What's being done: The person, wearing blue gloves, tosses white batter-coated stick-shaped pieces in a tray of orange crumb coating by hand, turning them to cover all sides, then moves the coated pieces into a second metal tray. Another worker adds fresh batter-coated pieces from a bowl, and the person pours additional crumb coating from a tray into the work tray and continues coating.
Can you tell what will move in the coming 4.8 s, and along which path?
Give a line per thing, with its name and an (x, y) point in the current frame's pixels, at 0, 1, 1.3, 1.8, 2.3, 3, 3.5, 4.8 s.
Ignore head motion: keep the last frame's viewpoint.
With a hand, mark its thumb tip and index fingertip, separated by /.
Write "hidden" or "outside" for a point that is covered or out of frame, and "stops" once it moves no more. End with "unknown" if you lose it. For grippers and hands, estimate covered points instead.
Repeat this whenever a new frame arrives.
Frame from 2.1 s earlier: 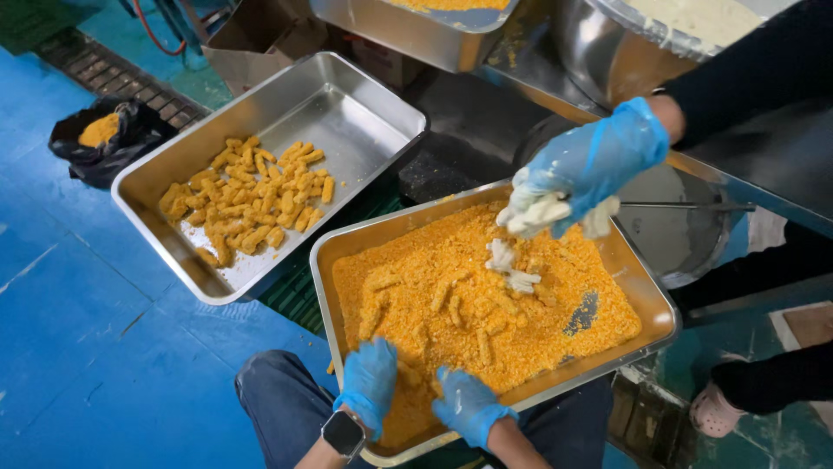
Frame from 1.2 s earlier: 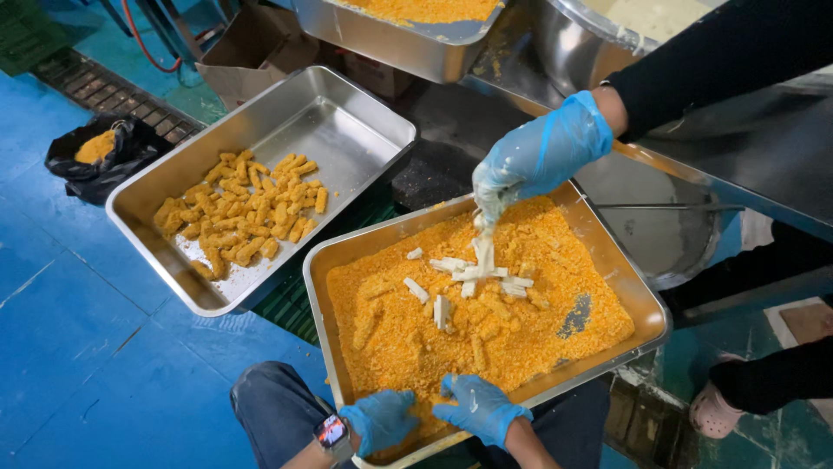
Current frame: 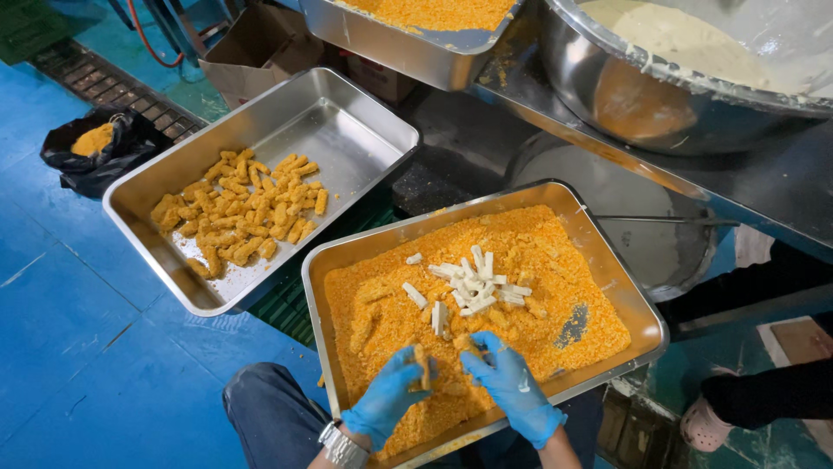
crumb-coated stick: (422, 366) (271, 250) hidden hidden hidden hidden hidden hidden
handful of crumb-coated sticks: hidden hidden hidden hidden hidden hidden (409, 354) (402, 372)
orange crumb coating: (466, 320) (466, 320) (466, 320) (482, 317) (476, 319) (485, 314) (479, 301) (479, 301)
left hand: (417, 360)/(424, 346) (258, 244)/(282, 240) (363, 284)/(356, 271) (404, 342)/(366, 327) (419, 345)/(407, 323) (402, 342)/(401, 333) (390, 325)/(416, 325) (403, 385)/(396, 359)
right hand: (468, 357)/(470, 346) (474, 351)/(477, 340) (493, 330)/(494, 323) (458, 370)/(457, 344) (514, 301)/(520, 288) (427, 404)/(423, 382) (432, 313)/(442, 292) (460, 361)/(466, 359)

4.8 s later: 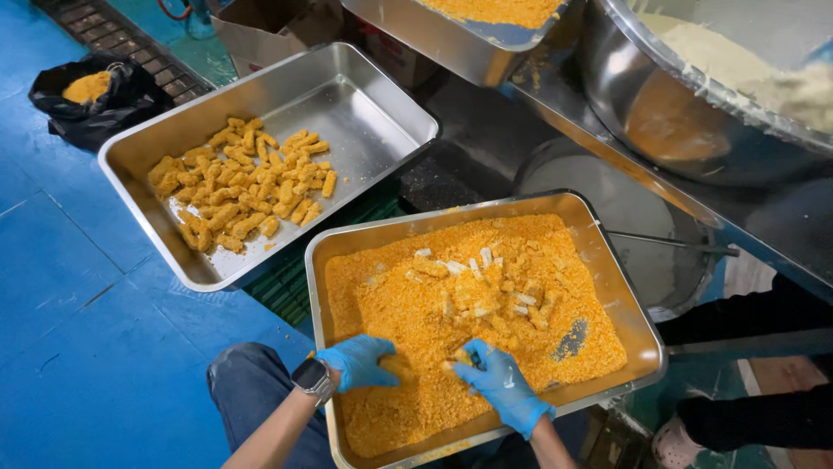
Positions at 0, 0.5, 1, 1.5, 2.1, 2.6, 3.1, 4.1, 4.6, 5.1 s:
crumb-coated stick: hidden hidden hidden hidden hidden (376, 351) (373, 333) (399, 364) (384, 355) (206, 179)
crumb-coated stick: hidden hidden hidden hidden hidden hidden (444, 401) (458, 391) (396, 344) (217, 169)
left hand: (396, 381)/(390, 354) (393, 395)/(398, 379) (405, 359)/(370, 324) (420, 347)/(398, 326) (408, 365)/(395, 347) (381, 323)/(397, 328) (347, 309)/(374, 317) (386, 338)/(407, 345) (364, 323)/(395, 319) (176, 135)/(217, 140)
right hand: (456, 365)/(462, 364) (437, 387)/(446, 351) (427, 389)/(447, 368) (427, 377)/(429, 355) (429, 396)/(443, 364) (413, 437)/(427, 389) (429, 420)/(430, 403) (473, 356)/(438, 363) (442, 379)/(450, 375) (425, 406)/(430, 396)

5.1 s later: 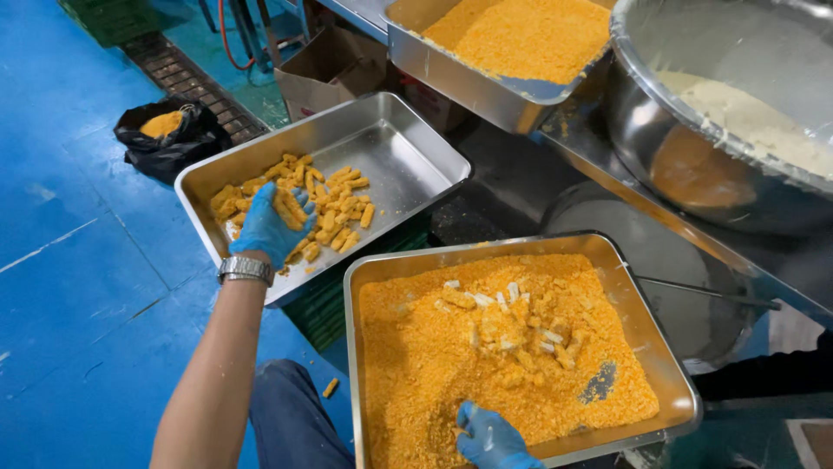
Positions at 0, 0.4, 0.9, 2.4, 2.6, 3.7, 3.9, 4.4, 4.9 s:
small crumb-coated piece: hidden (470, 403) (464, 367) (445, 173) stops
orange crumb coating: (495, 358) (495, 358) (495, 358) (484, 345) (482, 345) (483, 352) (483, 349) (481, 346) (488, 341)
left hand: (269, 178)/(298, 183) (305, 226)/(288, 212) (358, 348)/(360, 329) (416, 415)/(403, 355) (428, 450)/(418, 388) (455, 448)/(430, 396) (469, 399)/(459, 361) (415, 407)/(393, 367) (473, 327)/(466, 292)
right hand: (458, 431)/(462, 422) (473, 395)/(466, 381) (455, 359)/(455, 357) (486, 415)/(494, 398) (468, 410)/(492, 392) (436, 400)/(455, 396) (490, 373)/(479, 362) (467, 420)/(488, 416) (527, 333)/(539, 322)

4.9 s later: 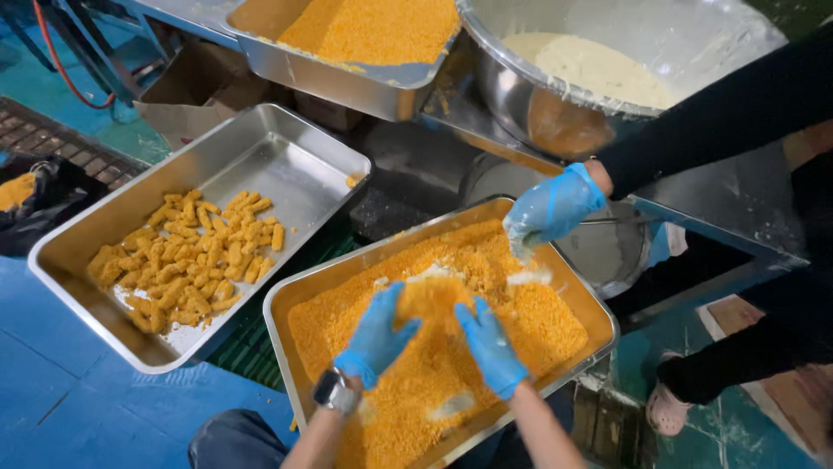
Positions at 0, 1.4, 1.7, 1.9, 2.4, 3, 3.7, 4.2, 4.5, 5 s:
batch of batter-coated sticks: (439, 287) hidden hidden hidden hidden (447, 287) (422, 302) (431, 301) (430, 308) (423, 310)
orange crumb coating: (432, 332) (434, 324) (431, 318) (432, 320) (432, 322) (437, 310) (434, 314) (431, 322) (430, 326) (430, 330)
left hand: (412, 325)/(397, 294) (443, 267)/(431, 246) (395, 293)/(378, 278) (372, 323)/(361, 324) (369, 326)/(344, 323) (382, 273)/(392, 289) (372, 298)/(371, 305) (406, 306)/(399, 296) (390, 303)/(387, 297) (365, 312)/(360, 305)
right hand: (463, 314)/(473, 299) (478, 264)/(479, 256) (453, 343)/(464, 345) (409, 386)/(426, 359) (525, 296)/(542, 298) (496, 309)/(510, 273) (458, 291)/(455, 287) (467, 290)/(462, 271) (484, 296)/(491, 292) (471, 312)/(478, 302)

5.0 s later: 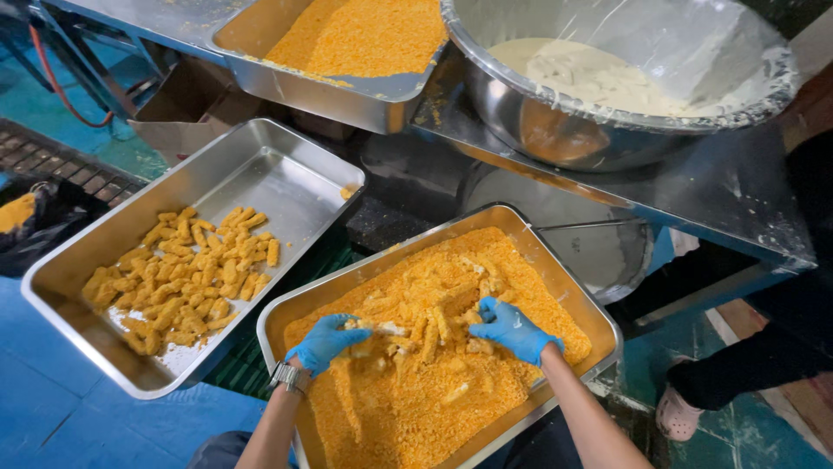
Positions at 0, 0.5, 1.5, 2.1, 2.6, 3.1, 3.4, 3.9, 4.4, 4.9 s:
batch of batter-coated sticks: (423, 328) (406, 338) (422, 347) (418, 351) (414, 380) (395, 383) (390, 388) (411, 393) (368, 405) (376, 416)
left hand: (364, 332)/(360, 324) (358, 339)/(362, 332) (389, 332)/(388, 342) (409, 325)/(411, 316) (357, 378)/(331, 381) (382, 385)/(382, 352) (378, 360)/(381, 348) (356, 383)/(333, 374) (342, 382)/(350, 375) (365, 384)/(364, 381)
right hand: (471, 329)/(478, 319) (449, 316)/(458, 304) (456, 335)/(437, 331) (429, 322)/(425, 305) (457, 364)/(484, 381) (406, 359)/(413, 346) (387, 377)/(396, 346) (449, 388)/(467, 365) (389, 379)/(374, 380) (385, 384)/(373, 382)

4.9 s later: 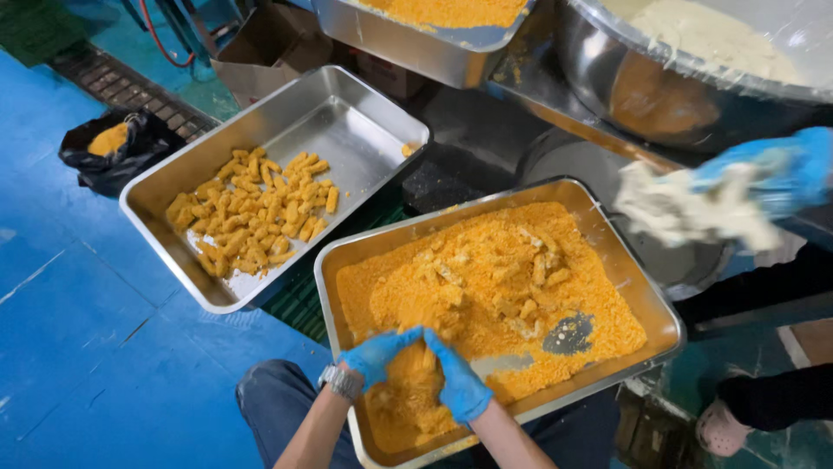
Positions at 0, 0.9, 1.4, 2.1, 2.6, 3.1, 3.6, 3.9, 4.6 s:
batch of batter-coated sticks: (416, 365) (426, 353) (435, 308) (450, 281) (426, 305) (446, 334) (449, 358) (434, 352) (422, 341)
left hand: (410, 333)/(407, 332) (417, 351)/(408, 346) (416, 243)/(402, 250) (444, 241)/(436, 247) (460, 269)/(448, 269) (430, 329)/(433, 317) (431, 374)/(429, 353) (438, 417)/(427, 407) (411, 264)/(384, 262)
right hand: (430, 336)/(417, 332) (436, 351)/(434, 339) (502, 322)/(477, 308) (468, 259)/(471, 262) (462, 283)/(446, 279) (480, 339)/(485, 336) (487, 334)/(484, 344) (486, 336)/(482, 344) (474, 320)/(469, 319)

